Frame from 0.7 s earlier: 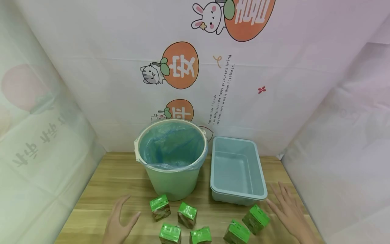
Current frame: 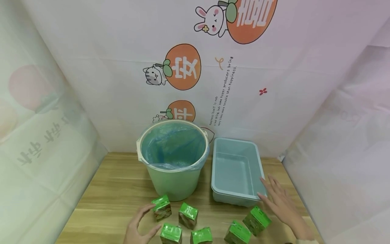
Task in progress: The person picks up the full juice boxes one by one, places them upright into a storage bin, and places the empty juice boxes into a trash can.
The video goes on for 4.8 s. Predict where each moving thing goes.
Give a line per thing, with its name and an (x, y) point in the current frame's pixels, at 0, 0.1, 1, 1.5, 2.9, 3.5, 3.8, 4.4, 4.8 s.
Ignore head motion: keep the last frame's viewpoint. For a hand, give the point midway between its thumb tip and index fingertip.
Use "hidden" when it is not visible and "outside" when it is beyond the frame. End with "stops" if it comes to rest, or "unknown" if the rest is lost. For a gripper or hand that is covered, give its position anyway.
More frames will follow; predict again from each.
green juice box: (171, 235) (171, 235) (171, 234) (170, 235) (175, 217) (197, 197) (209, 188) (235, 179) (241, 176)
left hand: (162, 214) (168, 217) (182, 226) (181, 231) (187, 211) (210, 192) (222, 185) (249, 175) (254, 171)

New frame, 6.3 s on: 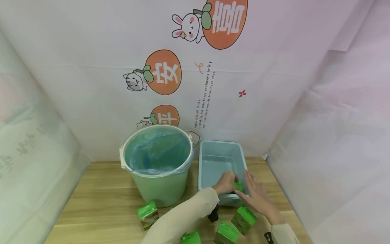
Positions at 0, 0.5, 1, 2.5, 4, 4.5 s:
left hand: (243, 185) (242, 187) (242, 185) (218, 176) (173, 209) (167, 211)

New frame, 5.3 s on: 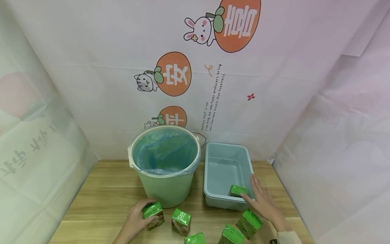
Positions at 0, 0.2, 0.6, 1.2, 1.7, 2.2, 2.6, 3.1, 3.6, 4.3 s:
green juice box: (154, 215) (154, 214) (154, 214) (155, 214) (158, 211) (164, 206) (169, 201) (179, 198) (196, 193) (221, 182)
left hand: (162, 209) (162, 209) (161, 210) (162, 210) (164, 206) (171, 200) (174, 195) (185, 192) (203, 186) (227, 175)

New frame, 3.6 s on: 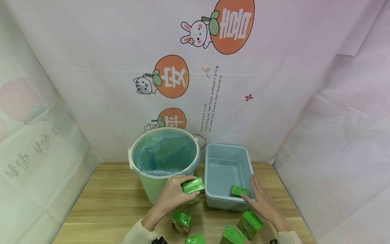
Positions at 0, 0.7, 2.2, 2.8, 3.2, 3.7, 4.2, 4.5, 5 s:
green juice box: (193, 190) (217, 180) (225, 182) (224, 189) stops
left hand: (202, 186) (226, 175) (234, 178) (230, 190) (228, 191) (226, 191) (225, 191) (226, 190) (222, 191)

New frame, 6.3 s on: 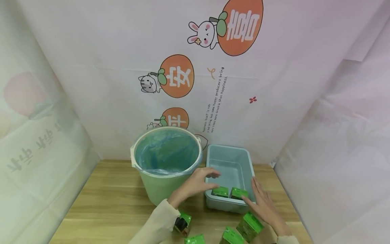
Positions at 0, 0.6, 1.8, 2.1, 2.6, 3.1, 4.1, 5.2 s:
green juice box: (183, 223) (183, 223) (182, 223) (182, 223) (182, 222) (181, 222) (191, 206) (221, 183)
left hand: (224, 181) (207, 197) (189, 220) (188, 218) (187, 219) (187, 217) (197, 201) (228, 177)

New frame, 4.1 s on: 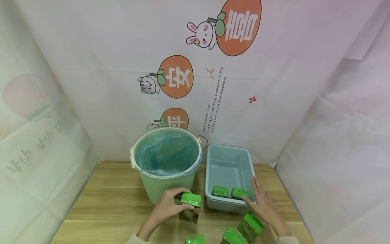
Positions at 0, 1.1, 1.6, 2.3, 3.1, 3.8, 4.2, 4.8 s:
green juice box: (190, 207) (220, 183) (232, 173) (237, 168) (237, 173) (235, 180) (233, 183) (234, 183)
left hand: (197, 201) (228, 177) (239, 167) (245, 162) (244, 168) (241, 178) (237, 182) (237, 182)

